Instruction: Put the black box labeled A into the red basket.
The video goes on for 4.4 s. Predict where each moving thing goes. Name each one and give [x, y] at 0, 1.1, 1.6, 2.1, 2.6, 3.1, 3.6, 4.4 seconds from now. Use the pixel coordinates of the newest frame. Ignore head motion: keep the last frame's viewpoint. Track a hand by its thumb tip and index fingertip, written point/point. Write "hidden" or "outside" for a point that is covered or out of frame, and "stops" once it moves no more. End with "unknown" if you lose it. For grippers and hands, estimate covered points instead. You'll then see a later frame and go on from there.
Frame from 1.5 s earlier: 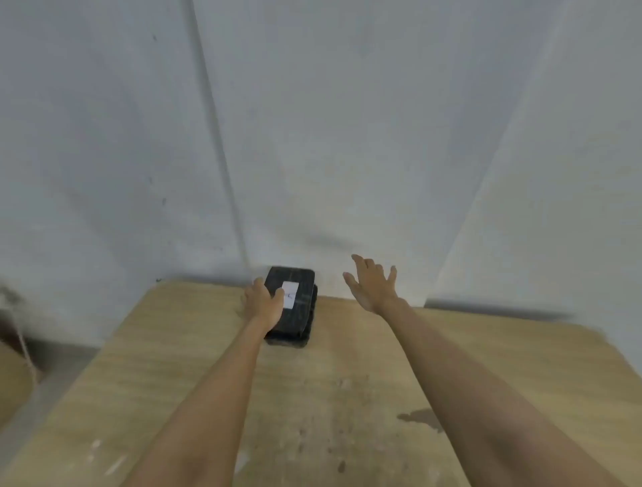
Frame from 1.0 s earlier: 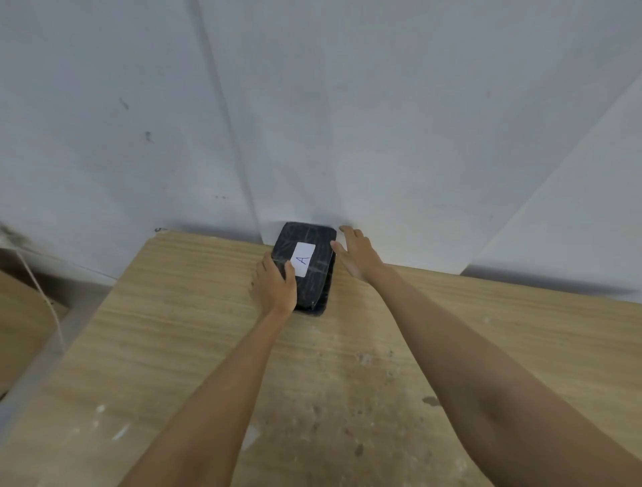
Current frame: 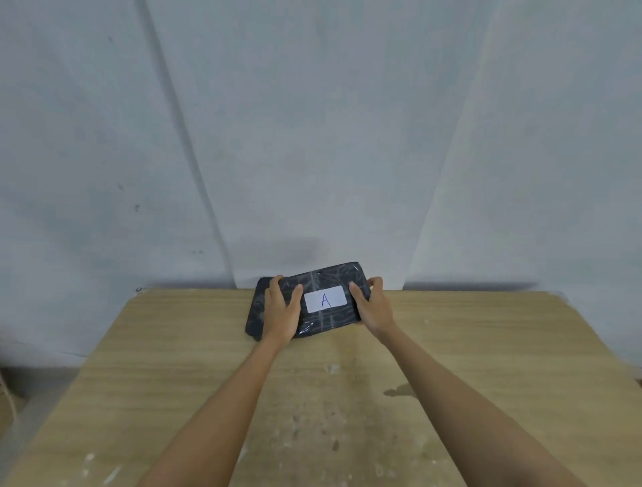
black box labeled A: [324, 299] outside outside outside outside outside outside outside
left hand: [302, 285]/[284, 276] outside outside outside outside outside outside outside
right hand: [353, 283]/[366, 288] outside outside outside outside outside outside outside

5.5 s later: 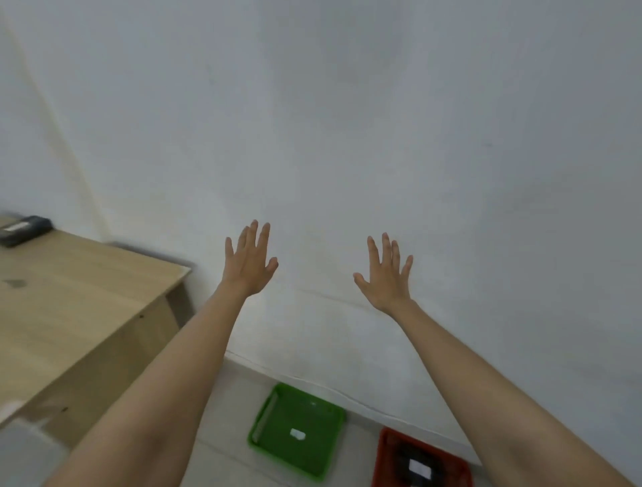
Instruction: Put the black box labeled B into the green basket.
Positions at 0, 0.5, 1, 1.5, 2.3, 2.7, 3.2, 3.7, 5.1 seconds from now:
black box labeled B: [23, 230] [23, 230] [23, 230] [23, 230] [23, 230] [21, 230] [19, 239] outside [96, 356]
left hand: [274, 255]/[263, 221] [43, 262]/[31, 223] outside outside outside [6, 219]/[18, 213] [15, 225]/[26, 218] outside [71, 327]/[97, 302]
right hand: [356, 271]/[373, 236] [143, 266]/[166, 228] [20, 219]/[48, 193] outside outside/[3, 227] [7, 234]/[27, 236] [11, 236]/[31, 238] outside/[9, 233] [82, 361]/[114, 363]

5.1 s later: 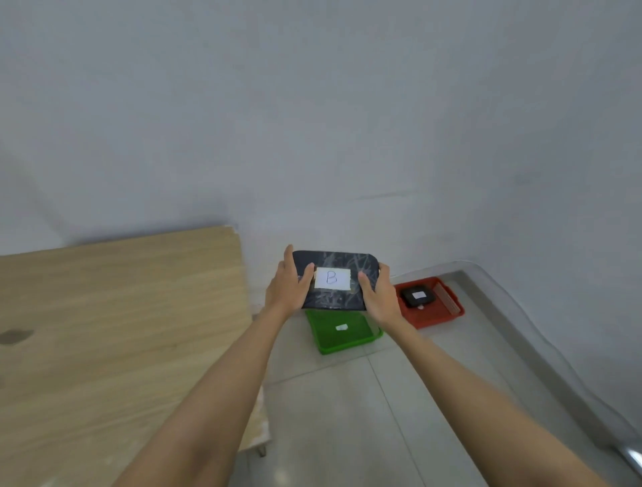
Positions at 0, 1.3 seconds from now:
black box labeled B: [335, 280] [344, 309]
left hand: [316, 263]/[294, 244] [335, 314]/[330, 308]
right hand: [365, 271]/[374, 266] [356, 311]/[359, 303]

